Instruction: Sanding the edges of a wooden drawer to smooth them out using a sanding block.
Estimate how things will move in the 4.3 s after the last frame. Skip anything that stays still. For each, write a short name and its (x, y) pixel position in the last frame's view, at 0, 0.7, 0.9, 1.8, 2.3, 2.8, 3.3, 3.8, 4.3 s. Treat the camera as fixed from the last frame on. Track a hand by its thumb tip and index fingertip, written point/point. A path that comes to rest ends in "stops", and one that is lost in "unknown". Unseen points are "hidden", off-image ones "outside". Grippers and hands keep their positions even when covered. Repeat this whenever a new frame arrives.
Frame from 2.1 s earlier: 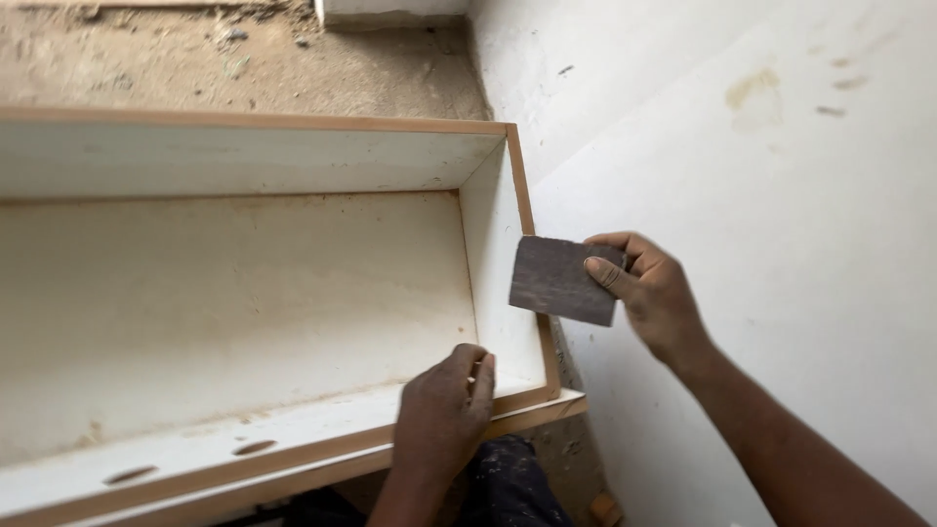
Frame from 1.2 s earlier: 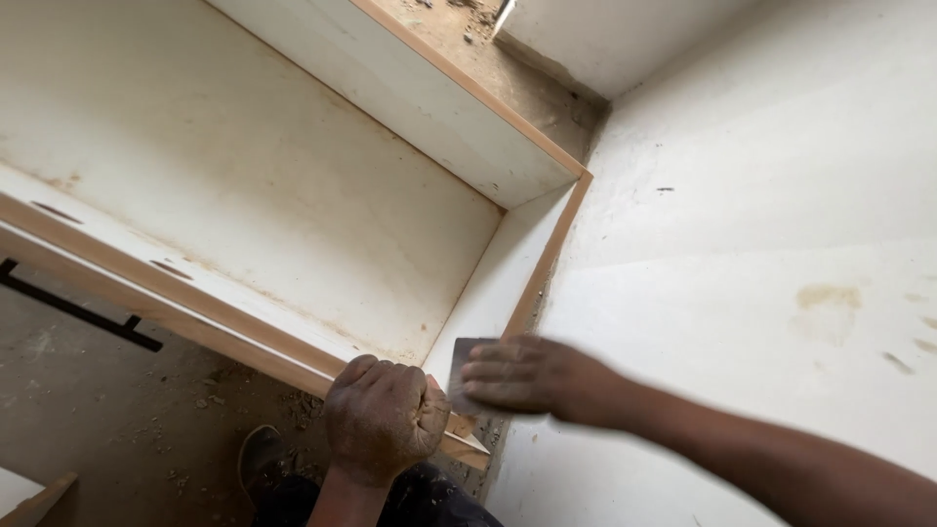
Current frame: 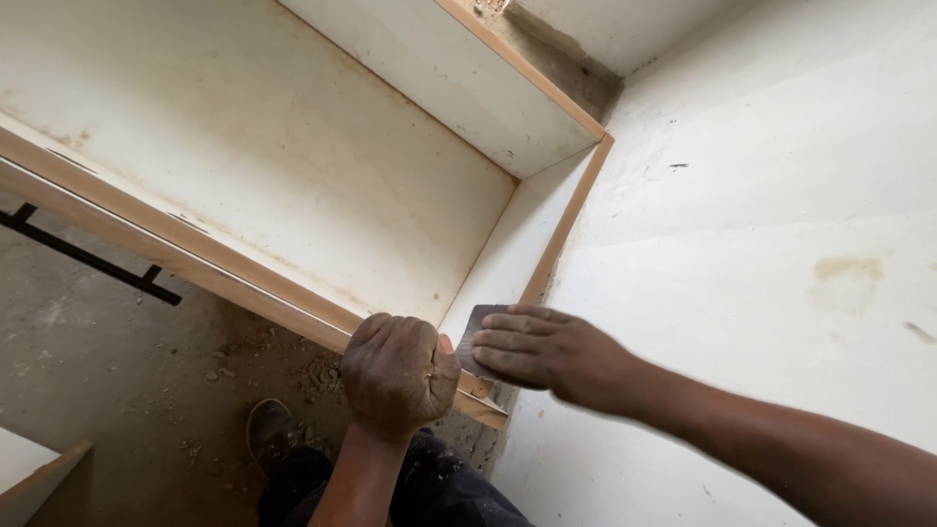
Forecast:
dark sanding block: (488, 341) (510, 276) (507, 323) (501, 413) (434, 397) (364, 369) (457, 354) (431, 360) (425, 349)
white wooden drawer with black handle: (286, 168) (284, 184) (286, 180) (247, 167) (227, 162) (214, 160) (192, 143) (157, 149) (221, 125)
left hand: (441, 337)/(431, 362) (434, 339)/(424, 357) (435, 337)/(427, 351) (117, 269)/(32, 263) outside/(49, 239) outside/(36, 240) outside/(35, 227) (24, 188)/outside (259, 259)/(220, 261)
right hand: (574, 323)/(495, 315) (563, 306)/(519, 281) (564, 339)/(514, 328) (519, 438)/(516, 356) (429, 389)/(467, 344) (322, 344)/(354, 320) (424, 346)/(448, 303) (402, 363)/(460, 308) (417, 305)/(419, 335)

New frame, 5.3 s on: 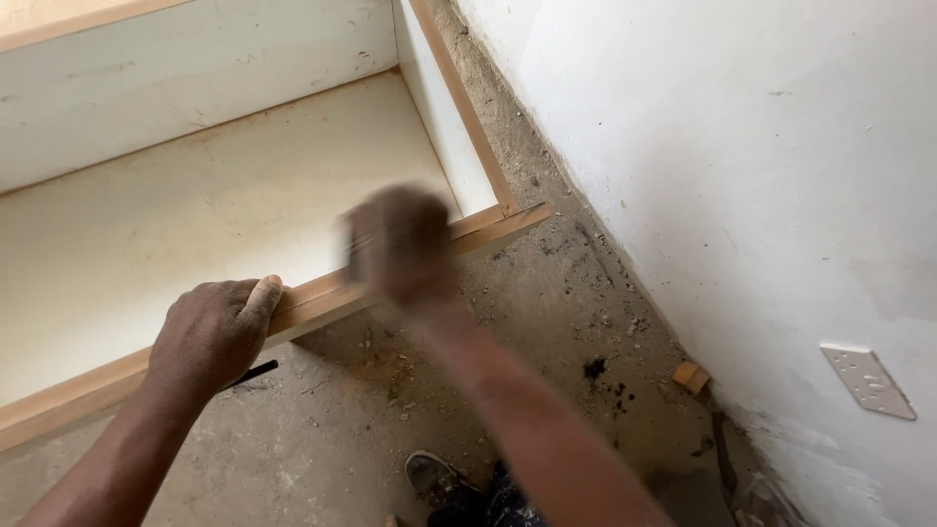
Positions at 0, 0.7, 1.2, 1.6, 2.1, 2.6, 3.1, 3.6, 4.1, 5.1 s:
dark sanding block: (384, 243) (355, 288) (379, 290) (360, 299) (608, 255) (593, 246) (552, 241) (579, 209) (618, 256) (465, 273)
white wooden drawer with black handle: (198, 198) (243, 206) (252, 213) (250, 212) (289, 224) (338, 210) (372, 191) (352, 189) (226, 242) (141, 245)
left hand: (276, 281)/(256, 339) (279, 281)/(251, 335) (281, 283)/(256, 345) (279, 286)/(257, 343) (324, 289)/(267, 336) (505, 257)/(493, 246) (503, 246)/(488, 225) (510, 253)/(489, 245) (481, 275)/(468, 246) (338, 317)/(326, 309)
right hand: (360, 203)/(364, 239) (353, 250)/(350, 271) (333, 264)/(345, 262) (360, 267)/(359, 288) (665, 250)/(632, 244) (605, 250)/(607, 245) (560, 250)/(550, 221) (562, 250)/(580, 210) (637, 250)/(629, 234) (456, 267)/(437, 273)

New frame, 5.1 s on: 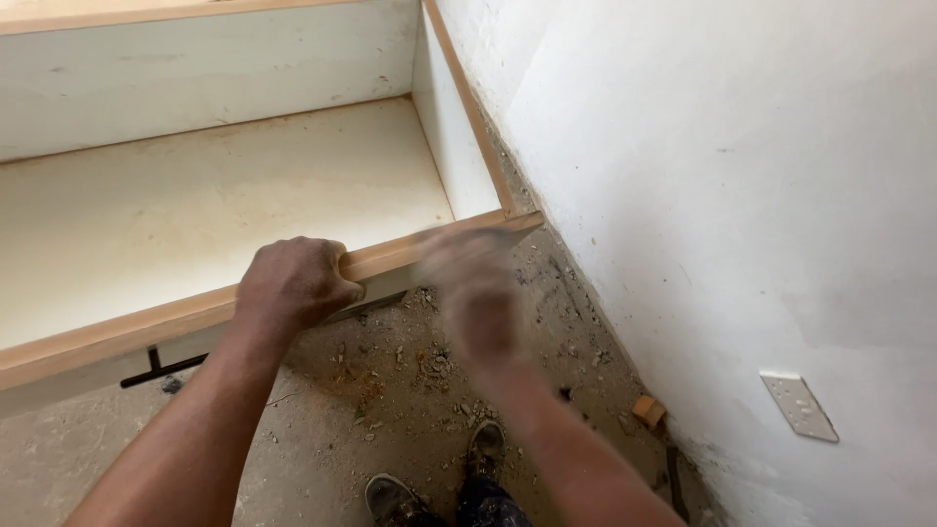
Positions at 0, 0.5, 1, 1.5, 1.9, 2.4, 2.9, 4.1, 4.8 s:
dark sanding block: (476, 249) (535, 217) (598, 207) (547, 239) (519, 247) (521, 244) (548, 162) (455, 256) (431, 260)
white wooden drawer with black handle: (183, 198) (160, 192) (181, 188) (175, 182) (169, 172) (157, 193) (158, 182) (155, 191) (145, 188)
right hand: (469, 242)/(450, 248) (492, 235)/(477, 228) (600, 199)/(599, 197) (535, 197)/(556, 218) (522, 212)/(538, 219) (505, 217)/(518, 224) (550, 175)/(555, 163) (450, 263)/(431, 237) (436, 247)/(435, 220)

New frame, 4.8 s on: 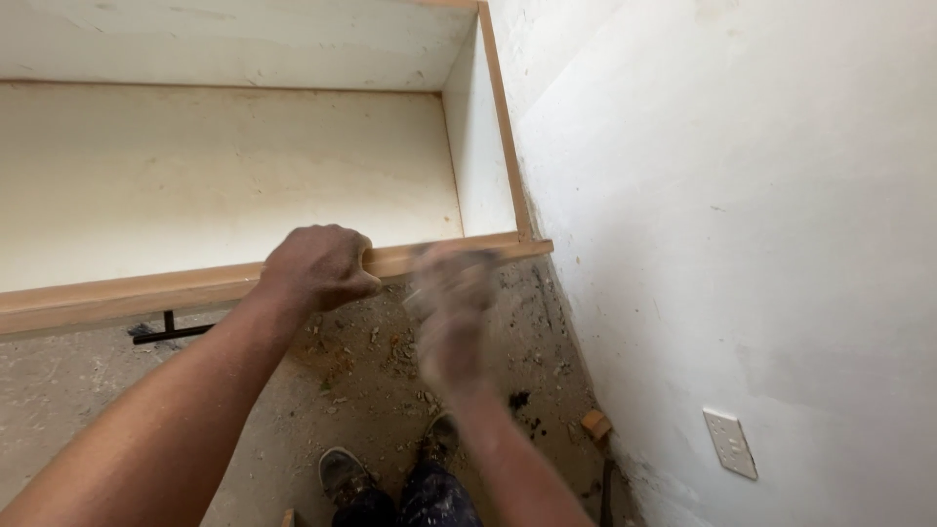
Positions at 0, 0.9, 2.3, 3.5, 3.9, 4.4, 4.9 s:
dark sanding block: (454, 275) (506, 256) (432, 273) (544, 247) (342, 277) (206, 303) (349, 281)
white wooden drawer with black handle: (198, 161) (204, 152) (185, 159) (152, 178) (128, 187) (97, 200) (86, 201)
left hand: (376, 278)/(360, 277) (372, 278)/(359, 278) (380, 276)/(353, 276) (347, 214)/(342, 255) (115, 230)/(99, 284) (51, 223)/(74, 279) (54, 234)/(73, 271)
right hand: (462, 265)/(463, 239) (489, 268)/(482, 246) (414, 296)/(403, 267) (521, 255)/(540, 256) (326, 283)/(337, 243) (178, 322)/(200, 279) (304, 292)/(313, 251)

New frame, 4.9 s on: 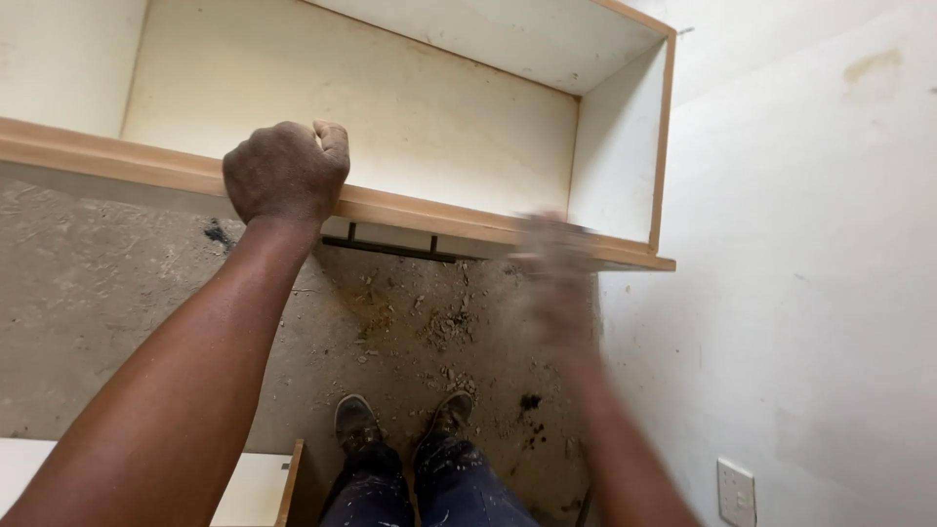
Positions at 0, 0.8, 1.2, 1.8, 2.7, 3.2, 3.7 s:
dark sanding block: (553, 244) (499, 233) (507, 243) (423, 234) (358, 199) (291, 208) (274, 187)
white wooden drawer with black handle: (351, 110) (354, 114) (381, 146) (357, 225) (353, 211) (367, 217) (346, 218)
left hand: (325, 130)/(311, 165) (323, 135)/(314, 168) (290, 196)/(265, 194) (351, 273)/(395, 263) (362, 258)/(403, 254) (359, 264)/(406, 251) (353, 268)/(397, 263)
right hand: (519, 242)/(521, 210) (479, 244)/(494, 206) (493, 243)/(506, 209) (402, 256)/(420, 213) (359, 211)/(369, 165) (277, 216)/(275, 178) (294, 202)/(252, 173)

